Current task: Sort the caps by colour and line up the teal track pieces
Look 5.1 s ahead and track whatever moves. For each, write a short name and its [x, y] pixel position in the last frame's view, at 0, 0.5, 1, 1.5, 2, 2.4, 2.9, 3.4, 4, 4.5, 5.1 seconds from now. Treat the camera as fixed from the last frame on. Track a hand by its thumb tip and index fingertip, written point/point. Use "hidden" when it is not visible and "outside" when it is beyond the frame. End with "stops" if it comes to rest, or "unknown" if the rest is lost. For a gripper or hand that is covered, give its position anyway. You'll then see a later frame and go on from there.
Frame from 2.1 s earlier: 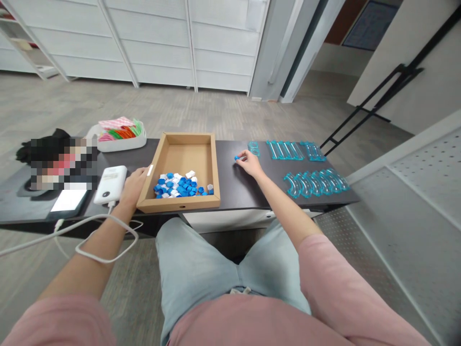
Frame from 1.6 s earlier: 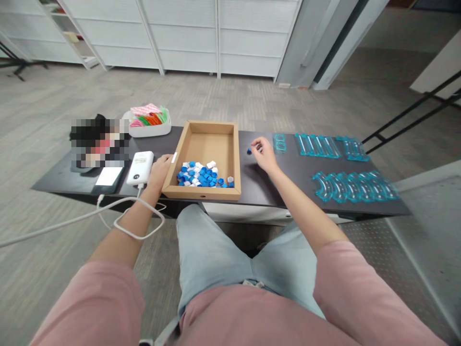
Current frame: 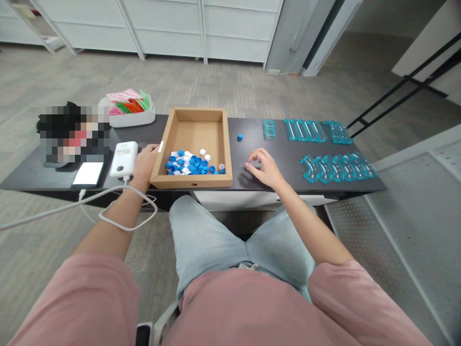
white bottle cap: [207, 158] [207, 155] [268, 126] [262, 155] [256, 165] stops
white bottle cap: [203, 152] [203, 152] [203, 152] [203, 152] [203, 152] [203, 149] [236, 121] [268, 159] [266, 163] [264, 166] [264, 166]
blue bottle cap: hidden hidden hidden hidden hidden hidden hidden hidden hidden [192, 160] [236, 121]
right hand: [244, 164]/[247, 163] [210, 159]/[204, 157] [259, 125]/[264, 122] [258, 157]/[264, 156] [260, 154]/[264, 156] [203, 151]/[198, 151] [228, 124]/[229, 122] [264, 161]/[270, 150] [221, 156]/[216, 153] [195, 162]/[192, 162] [231, 127]/[233, 120]

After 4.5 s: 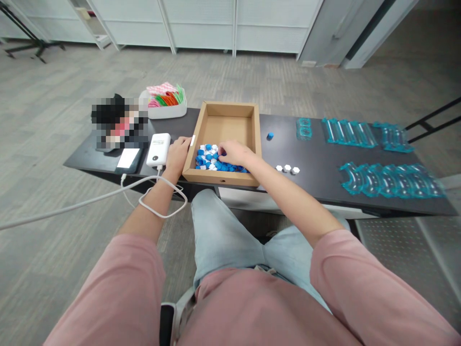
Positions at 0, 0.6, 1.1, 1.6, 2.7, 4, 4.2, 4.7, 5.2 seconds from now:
blue bottle cap: [220, 156] [272, 119] [277, 136] [273, 128] stops
blue bottle cap: hidden hidden hidden hidden [328, 91] [270, 134] stops
blue bottle cap: hidden hidden hidden hidden hidden hidden [231, 156] [263, 131] [285, 143]
right hand: [221, 158]/[219, 158] [264, 124]/[267, 117] [273, 141]/[277, 134] [266, 129]/[267, 122] [295, 100]/[303, 83] [234, 159]/[226, 164] [238, 159]/[227, 160] [253, 138]/[252, 129] [280, 143]/[284, 138]

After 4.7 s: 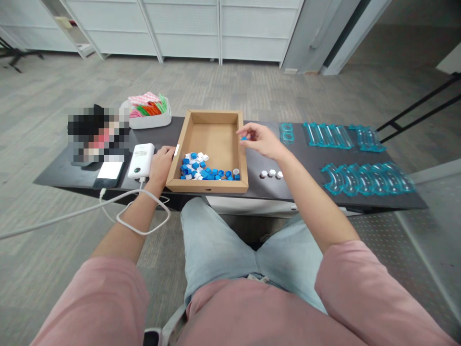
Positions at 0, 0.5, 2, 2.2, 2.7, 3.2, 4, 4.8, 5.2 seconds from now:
blue bottle cap: [244, 138] [268, 148] [261, 137] stops
blue bottle cap: hidden hidden hidden [210, 169] [263, 137] [260, 142] stops
blue bottle cap: hidden hidden hidden hidden hidden hidden [221, 156] [265, 142] [265, 141]
right hand: [237, 144]/[236, 136] [265, 148]/[268, 142] [215, 173]/[212, 174] [209, 167]/[205, 170] [260, 136]/[262, 138] [260, 141]/[262, 141] [221, 162]/[213, 162] [263, 147]/[267, 142] [248, 140]/[245, 132]

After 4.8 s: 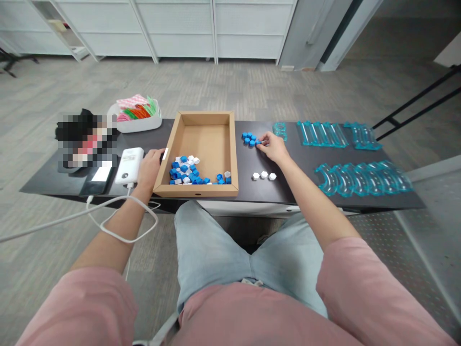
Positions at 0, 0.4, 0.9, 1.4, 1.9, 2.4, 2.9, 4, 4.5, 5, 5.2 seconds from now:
white bottle cap: [197, 161] [197, 161] [200, 160] [272, 154] [278, 177] [256, 166] hidden hidden hidden hidden hidden
blue bottle cap: hidden hidden hidden [207, 179] [207, 179] [207, 179] [217, 175] [257, 146] [250, 141] hidden hidden
right hand: [256, 147]/[260, 142] [240, 142]/[236, 133] [199, 161]/[196, 162] [269, 161]/[273, 151] [267, 185]/[272, 167] [250, 170]/[249, 162] [217, 174]/[215, 175] [253, 150]/[256, 144] [243, 140]/[240, 128] [215, 154]/[212, 155] [204, 172]/[196, 175]

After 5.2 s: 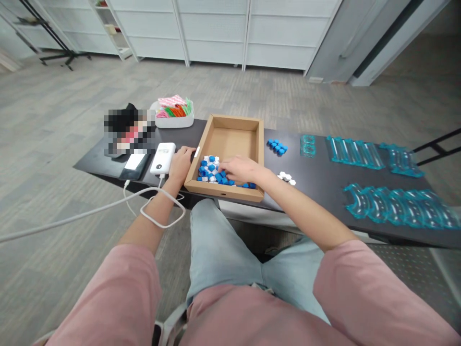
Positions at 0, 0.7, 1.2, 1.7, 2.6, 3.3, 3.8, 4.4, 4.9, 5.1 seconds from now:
blue bottle cap: [223, 173] [291, 141] [283, 143] hidden hidden hidden hidden hidden hidden hidden
blue bottle cap: hidden hidden hidden [218, 162] [292, 144] hidden hidden hidden hidden hidden
blue bottle cap: hidden hidden hidden hidden [214, 157] [214, 157] [217, 153] [289, 153] stops
right hand: [227, 174]/[219, 175] [291, 145]/[286, 140] [293, 143]/[282, 136] [222, 168]/[217, 166] [292, 146]/[292, 144] [236, 151]/[233, 149] [216, 157]/[214, 153] [287, 157]/[288, 153] [250, 154]/[246, 151] [222, 163]/[218, 160]

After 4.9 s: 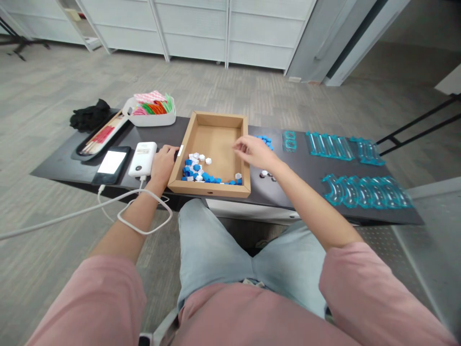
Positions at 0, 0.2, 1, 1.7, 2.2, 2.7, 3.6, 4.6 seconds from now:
white bottle cap: [208, 161] [208, 160] [294, 166] [276, 170] hidden hidden hidden hidden
blue bottle cap: hidden hidden hidden hidden hidden [210, 176] [281, 149] hidden
right hand: [235, 152]/[232, 149] [208, 162]/[203, 158] [295, 164]/[293, 164] [277, 174]/[277, 172] [255, 167]/[250, 167] [211, 176]/[209, 174] [278, 150]/[281, 150] [216, 173]/[217, 173]

